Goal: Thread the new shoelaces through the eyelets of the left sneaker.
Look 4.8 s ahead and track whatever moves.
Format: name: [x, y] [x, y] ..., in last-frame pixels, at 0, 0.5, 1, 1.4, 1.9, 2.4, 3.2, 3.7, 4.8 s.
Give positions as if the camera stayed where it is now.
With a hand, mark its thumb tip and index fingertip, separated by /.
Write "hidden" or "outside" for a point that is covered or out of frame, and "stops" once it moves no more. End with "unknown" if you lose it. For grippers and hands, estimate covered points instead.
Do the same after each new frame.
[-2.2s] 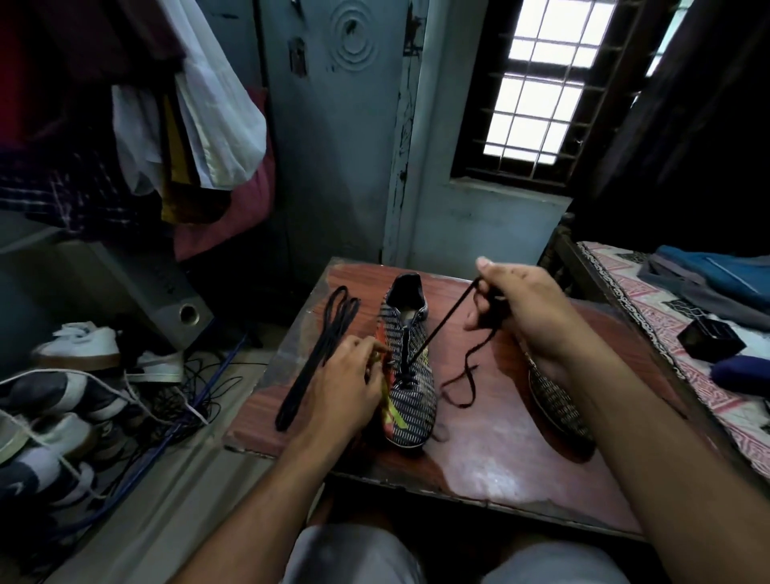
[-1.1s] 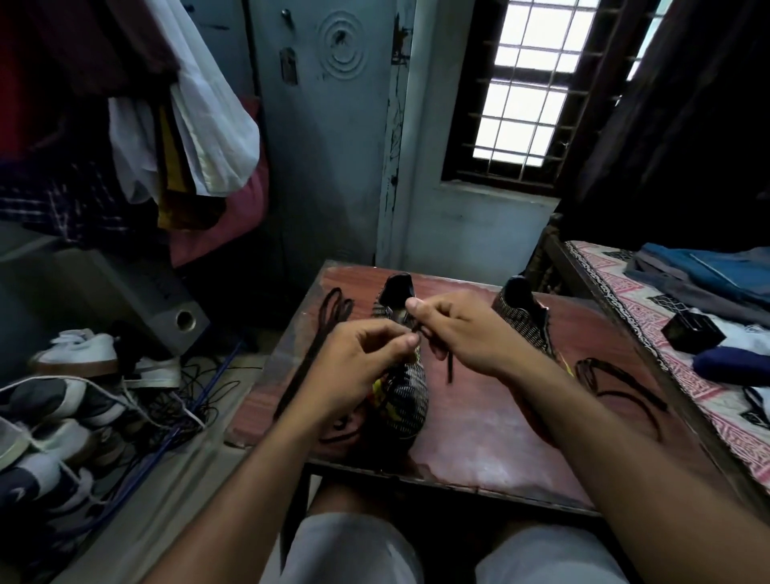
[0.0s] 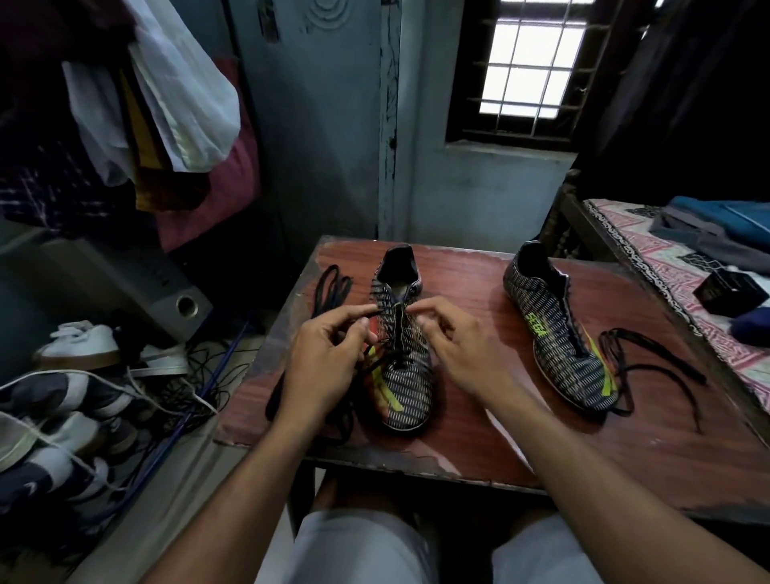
black and white patterned sneaker: [399, 343] [409, 344] [413, 342] [409, 343] [407, 343] [413, 339] [408, 338] [407, 339] [414, 338]
black shoelace: [391, 331] [397, 330] [402, 339] [402, 339] [408, 341] [439, 331] [457, 328] [466, 308] [431, 335]
left hand: [363, 320]/[379, 311] [389, 325]/[391, 320] [397, 334]/[401, 326] [401, 342]/[403, 339] [405, 340]/[409, 332] [419, 354]/[411, 329] [421, 355]/[409, 324] [421, 356]/[410, 318] [387, 333]/[389, 338]
right hand: [418, 316]/[408, 315] [419, 340]/[406, 317] [421, 342]/[422, 333] [419, 342]/[421, 335] [416, 351]/[422, 341] [498, 308]/[501, 305] [490, 252]/[503, 251] [507, 279]/[499, 281] [455, 329]/[459, 335]

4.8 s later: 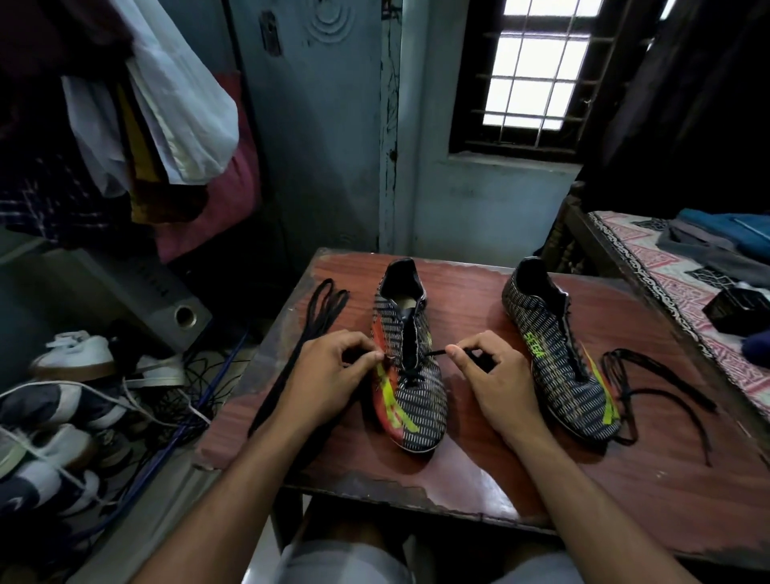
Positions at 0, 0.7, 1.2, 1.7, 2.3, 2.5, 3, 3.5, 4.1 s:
black and white patterned sneaker: [405, 358] [405, 358] [419, 358] [427, 365] [427, 365] [427, 365] [424, 349] [425, 326] [431, 332]
black shoelace: [423, 355] [417, 364] [580, 339] [482, 315] [452, 363] [454, 356] [487, 377] [472, 347] [475, 345]
left hand: [378, 353]/[380, 358] [404, 341]/[416, 335] [541, 314]/[539, 310] [482, 294]/[463, 324] [424, 378]/[420, 389] [402, 408]/[403, 419] [419, 353]/[419, 325] [424, 325]/[426, 300] [431, 328]/[433, 315]
right hand: [449, 349]/[454, 356] [456, 361]/[461, 354] [405, 425]/[410, 407] [507, 335]/[479, 319] [522, 325]/[499, 303] [517, 329]/[483, 313] [459, 320]/[451, 303] [449, 312]/[447, 306] [439, 321]/[445, 316]

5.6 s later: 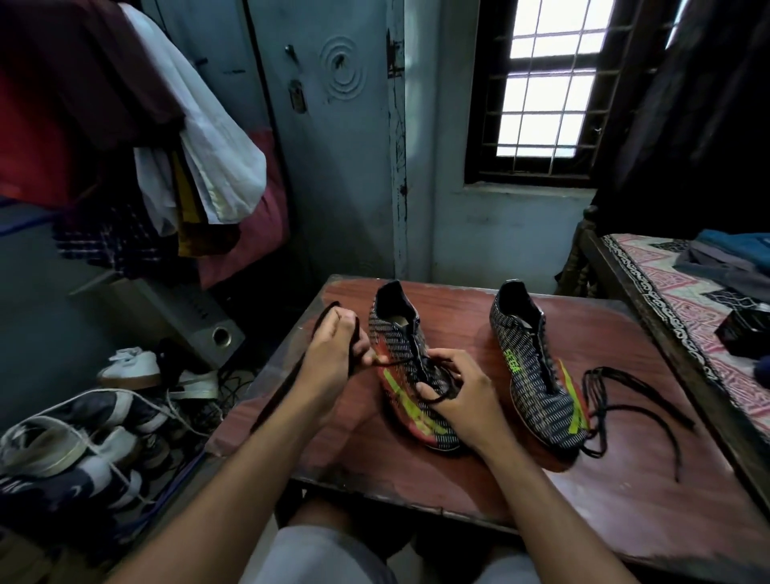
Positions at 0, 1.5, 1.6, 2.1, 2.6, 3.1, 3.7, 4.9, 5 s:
black and white patterned sneaker: [409, 367] [411, 370] [412, 370] [413, 372] [416, 374] [415, 375] [415, 375] [421, 379] [422, 377]
black shoelace: [391, 362] [411, 362] [411, 363] [414, 369] [416, 370] [412, 370] [417, 366] [423, 365] [424, 366]
left hand: [353, 314]/[360, 329] [390, 318]/[398, 300] [394, 337]/[402, 320] [389, 350]/[397, 318] [412, 376]/[414, 366] [408, 370]/[407, 371] [415, 377]/[410, 364] [426, 358]/[428, 352] [425, 364]/[427, 354]
right hand: [419, 390]/[426, 356] [430, 376]/[427, 355] [431, 376]/[425, 351] [420, 367]/[413, 356] [422, 365]/[426, 364] [419, 373]/[415, 365] [430, 364]/[422, 356] stops

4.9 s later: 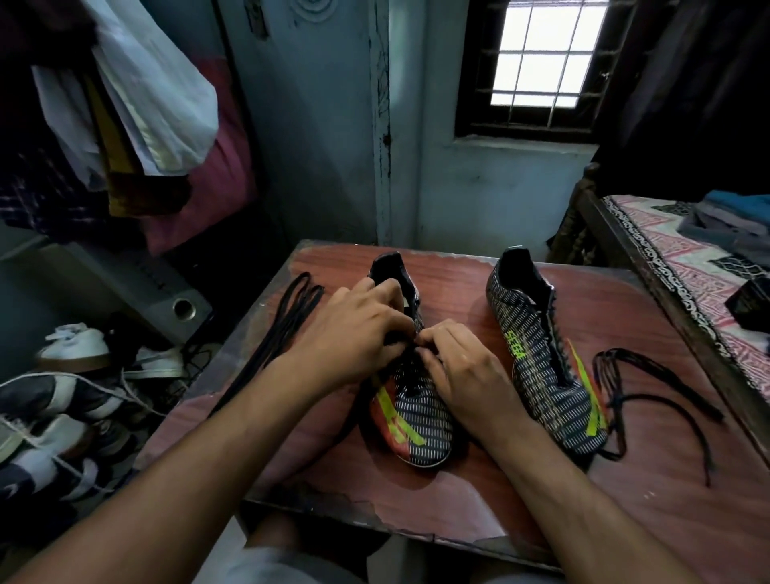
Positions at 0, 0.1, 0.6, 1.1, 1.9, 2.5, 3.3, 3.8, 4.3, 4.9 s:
black and white patterned sneaker: [407, 367] [409, 365] [410, 366] [409, 366] [397, 354] [399, 351] [382, 367] [380, 375] [353, 366] [305, 393]
black shoelace: [410, 352] [411, 353] [412, 354] [411, 357] [388, 345] [397, 347] [381, 356] [260, 259] [233, 245] [276, 279]
left hand: [414, 343]/[415, 334] [412, 350]/[415, 337] [414, 346]/[419, 340] [417, 336]/[401, 350] [398, 317]/[394, 316] [392, 358]/[390, 327] [379, 372]/[365, 334] [379, 372]/[371, 342] [401, 383]/[392, 359] [266, 295]/[267, 265]
right hand: [423, 346]/[422, 342] [423, 347]/[420, 343] [425, 352]/[426, 346] [424, 354]/[426, 351] [414, 359]/[416, 353] [420, 345]/[435, 369] [354, 303]/[356, 331] [250, 216]/[249, 227] [256, 197]/[237, 194] [290, 259]/[256, 276]

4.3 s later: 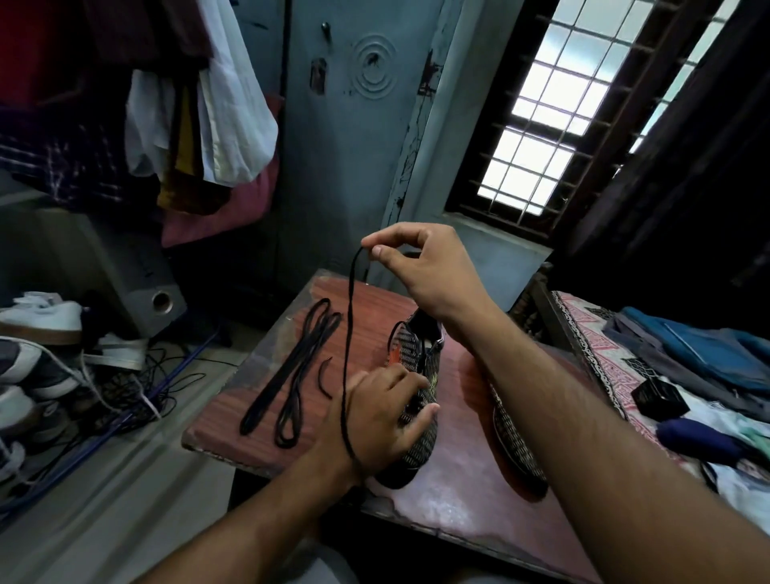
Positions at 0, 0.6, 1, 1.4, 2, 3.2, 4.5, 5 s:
black shoelace: [354, 277] [375, 308] [395, 269] [414, 302] [421, 371] [405, 381] [437, 372] [430, 353]
left hand: [437, 403]/[428, 385] [354, 317]/[359, 295] [334, 315]/[336, 304] [336, 332]/[337, 323] [401, 357]/[399, 351] [398, 379]/[389, 360] [396, 379]/[396, 362] [395, 378]/[400, 366]
right hand: [378, 248]/[365, 243] [392, 297]/[366, 303] [422, 263]/[411, 250] [428, 284]/[434, 271] [451, 347]/[442, 342] [409, 368]/[410, 369] [509, 316]/[503, 318] [461, 328]/[460, 338]

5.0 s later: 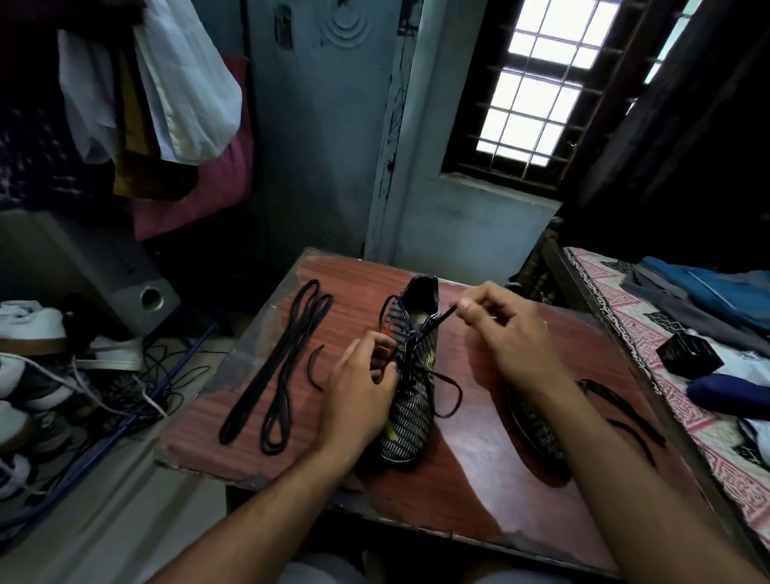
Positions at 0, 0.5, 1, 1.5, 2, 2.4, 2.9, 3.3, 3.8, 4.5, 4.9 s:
black shoelace: [427, 335] [429, 352] [415, 347] [411, 362] [409, 359] [413, 356] [412, 360] [412, 361] [412, 359] [410, 358] [405, 361]
left hand: [392, 364]/[397, 350] [392, 367]/[398, 354] [371, 361]/[389, 351] [399, 366]/[402, 356] [387, 362]/[389, 353] [378, 366]/[391, 357] [386, 368]/[382, 364] [379, 366]/[379, 363] [393, 378]/[408, 355] [384, 365]/[394, 353] [383, 358]/[383, 355]
right hand: [462, 302]/[461, 315] [438, 346]/[439, 313] [449, 343]/[449, 356] [418, 370]/[426, 364] [441, 348]/[431, 351] [455, 345]/[439, 346] [464, 340]/[447, 351] [440, 352]/[446, 321] [418, 370]/[422, 357] [447, 352]/[435, 342] [426, 358]/[423, 350]

